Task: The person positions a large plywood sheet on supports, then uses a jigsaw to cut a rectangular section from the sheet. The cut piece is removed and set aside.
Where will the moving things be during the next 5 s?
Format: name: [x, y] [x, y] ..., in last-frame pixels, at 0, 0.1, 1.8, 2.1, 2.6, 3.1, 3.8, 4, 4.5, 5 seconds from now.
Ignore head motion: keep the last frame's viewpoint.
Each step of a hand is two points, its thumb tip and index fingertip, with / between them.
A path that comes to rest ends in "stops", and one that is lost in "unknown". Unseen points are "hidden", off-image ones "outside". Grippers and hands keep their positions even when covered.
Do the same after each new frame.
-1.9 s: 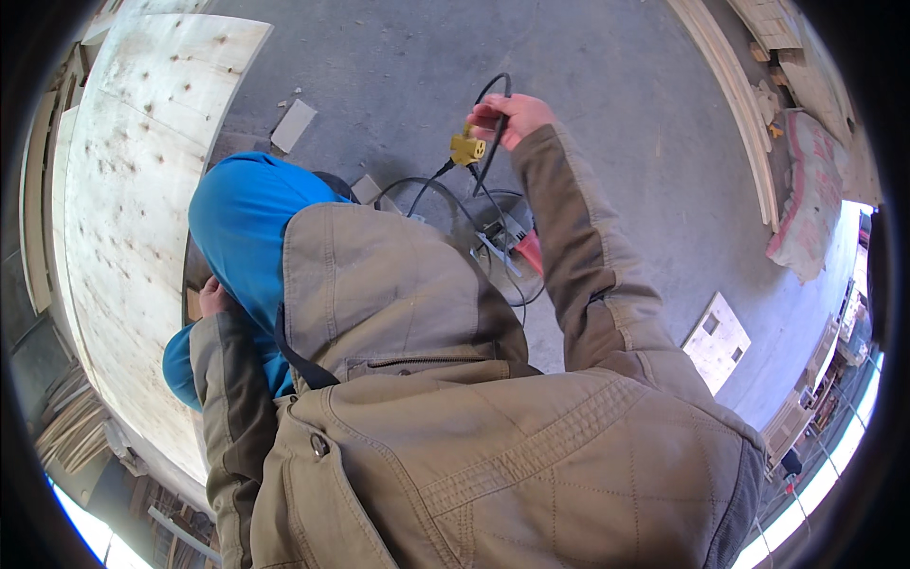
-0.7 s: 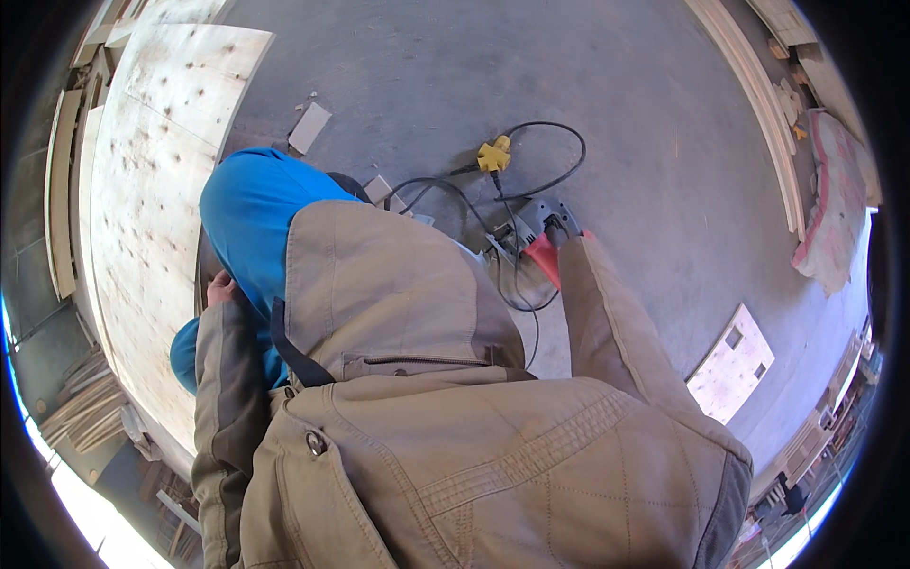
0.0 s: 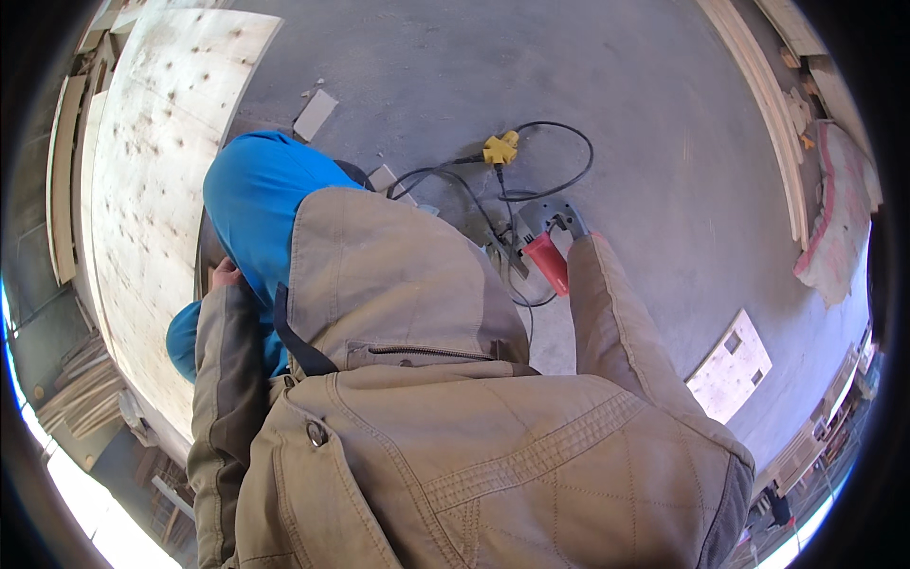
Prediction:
red and grey jigsaw: [545, 245] [544, 244] hidden hidden [194, 62] [216, 54] [232, 50] [232, 52] [243, 56] [207, 77]
left hand: [246, 257]/[244, 251] [252, 254]/[249, 246] [249, 241]/[252, 233] [248, 236]/[249, 228] [216, 239]/[228, 229] [207, 243]/[218, 229] stops

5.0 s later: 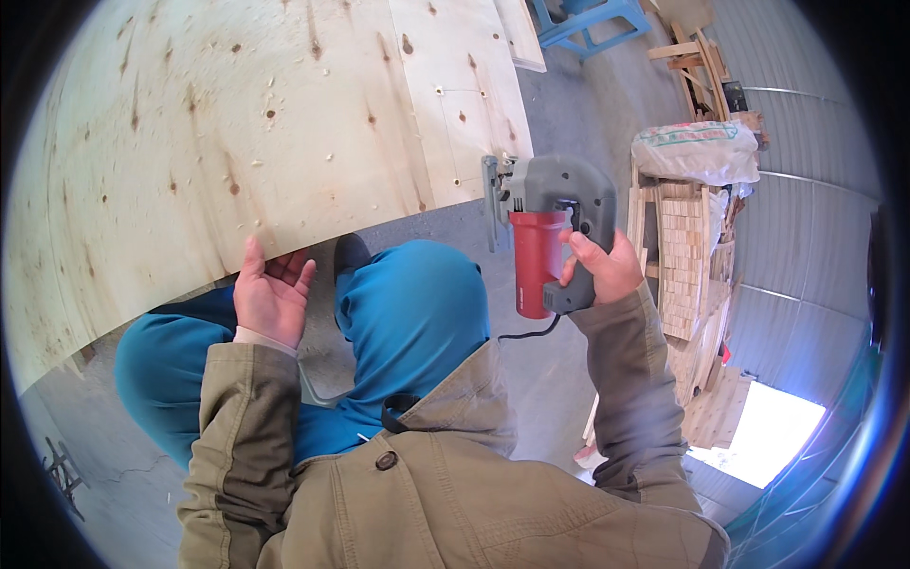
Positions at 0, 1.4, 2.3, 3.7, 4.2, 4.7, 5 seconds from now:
red and grey jigsaw: [549, 220] [549, 217] [549, 208] [548, 194] [549, 189] [547, 184] [548, 181]
left hand: [249, 238]/[273, 230] [278, 233]/[283, 230] [282, 235]/[285, 229] [301, 219]/[303, 213] stops
right hand: [576, 233]/[573, 226] [571, 226]/[576, 222] [574, 218]/[577, 209] [573, 203]/[576, 195] [574, 199]/[576, 189] [574, 193]/[579, 184] [575, 190]/[577, 181]

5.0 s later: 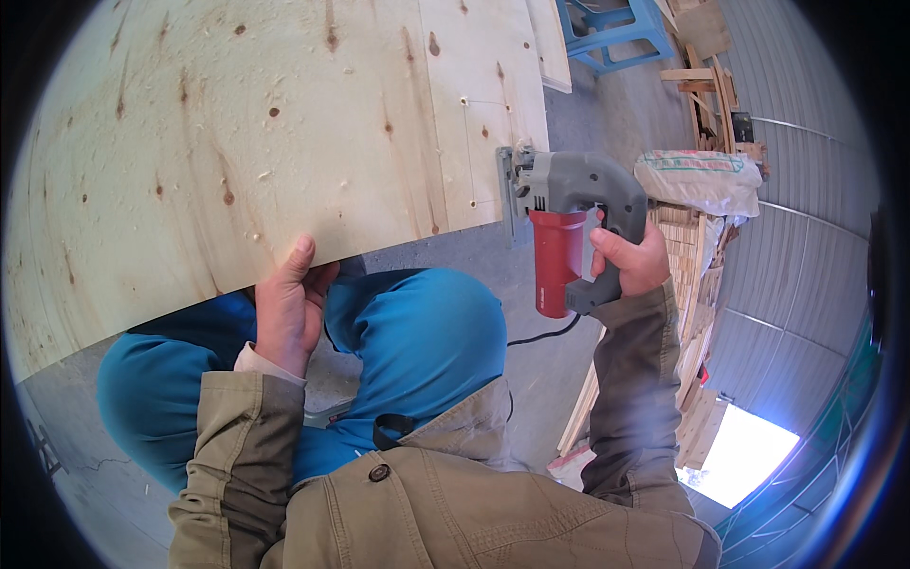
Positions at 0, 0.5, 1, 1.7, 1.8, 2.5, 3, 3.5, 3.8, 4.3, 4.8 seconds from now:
red and grey jigsaw: [570, 218] [571, 209] [570, 199] [570, 188] [569, 187] [570, 175] [569, 168] [569, 160] [568, 158] [567, 150] [567, 150]
right hand: [598, 232]/[600, 221] [599, 221]/[600, 212] [601, 211]/[602, 202] [603, 196]/[601, 188] [603, 194]/[601, 186] [604, 181]/[603, 175] [603, 172]/[603, 165] [602, 164]/[602, 155] [603, 159]/[601, 150] [600, 151]/[599, 144] [595, 156]/[597, 144]

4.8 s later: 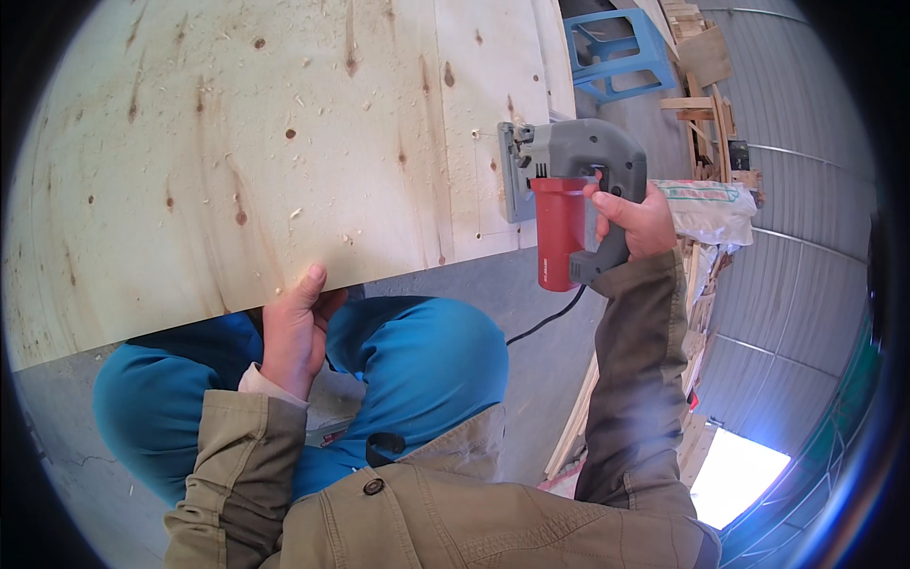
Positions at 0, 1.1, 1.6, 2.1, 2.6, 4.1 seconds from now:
red and grey jigsaw: [572, 186] [667, 250] [567, 324] [558, 324] [538, 312] [532, 301]
left hand: [315, 267]/[314, 252] [317, 255]/[321, 244] [286, 261]/[297, 252] [289, 258]/[302, 251] [296, 258]/[305, 249] [311, 261]/[310, 252]
right hand: [598, 194]/[600, 181] [709, 301]/[708, 260] [598, 354]/[604, 323] [586, 353]/[594, 321] [562, 335]/[569, 310] [553, 322]/[560, 305]

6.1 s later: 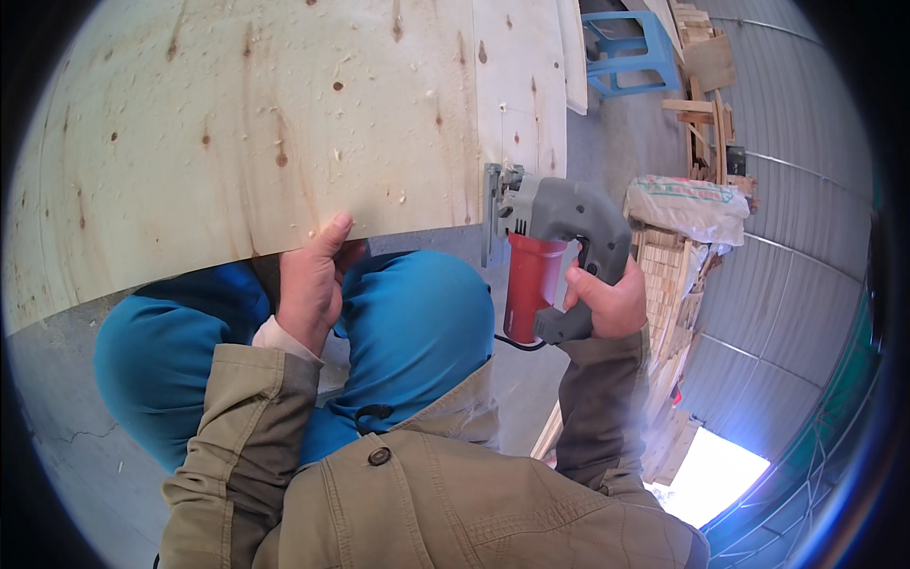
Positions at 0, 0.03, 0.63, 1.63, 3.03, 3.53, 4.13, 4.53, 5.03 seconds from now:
red and grey jigsaw: [552, 246] [552, 245] [552, 244] [553, 224] [559, 186] [559, 176] [557, 168] [557, 161] [555, 160]
left hand: [340, 216]/[338, 207] [340, 216]/[338, 207] [340, 217]/[336, 208] [340, 219]/[333, 208] [342, 223]/[336, 211] [341, 226]/[330, 210] stops
right hand: [574, 271]/[578, 256] [574, 272]/[578, 258] [575, 267]/[578, 251] [581, 245]/[583, 227] [587, 200]/[589, 186] [588, 189]/[590, 178] [589, 180]/[591, 170] [586, 170]/[588, 164] [580, 165]/[583, 160]

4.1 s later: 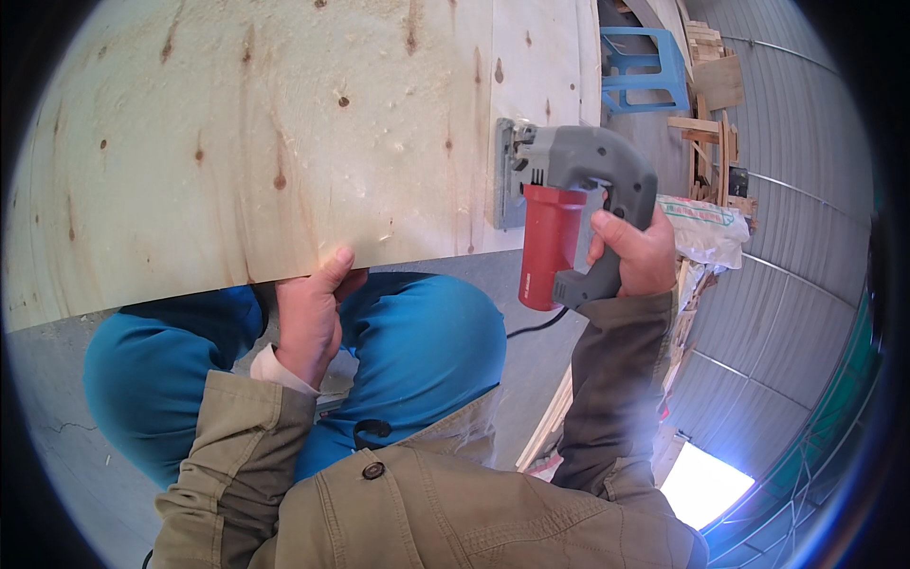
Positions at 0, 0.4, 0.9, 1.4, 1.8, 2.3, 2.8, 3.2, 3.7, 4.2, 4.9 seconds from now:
red and grey jigsaw: [570, 199] [571, 192] [568, 191] [568, 191] [569, 191] [568, 192] [636, 286] [661, 391] [661, 362] [633, 247] [618, 215]
left hand: [345, 251]/[329, 229] [345, 252]/[331, 230] [346, 250]/[336, 229] [345, 245]/[339, 227] [344, 242]/[341, 227] [344, 236]/[342, 221] [340, 223]/[340, 214] [353, 198]/[361, 196] [309, 200]/[324, 203] [301, 217]/[311, 219] [325, 226]/[331, 223]
right hand: [602, 215]/[604, 202] [600, 203]/[602, 196] [594, 199]/[597, 192] [598, 193]/[597, 190] [587, 196]/[588, 189] [588, 199]/[593, 194] [661, 314]/[665, 294] [674, 425]/[683, 394] [670, 392]/[683, 354] [650, 288]/[659, 247] [644, 256]/[649, 216]

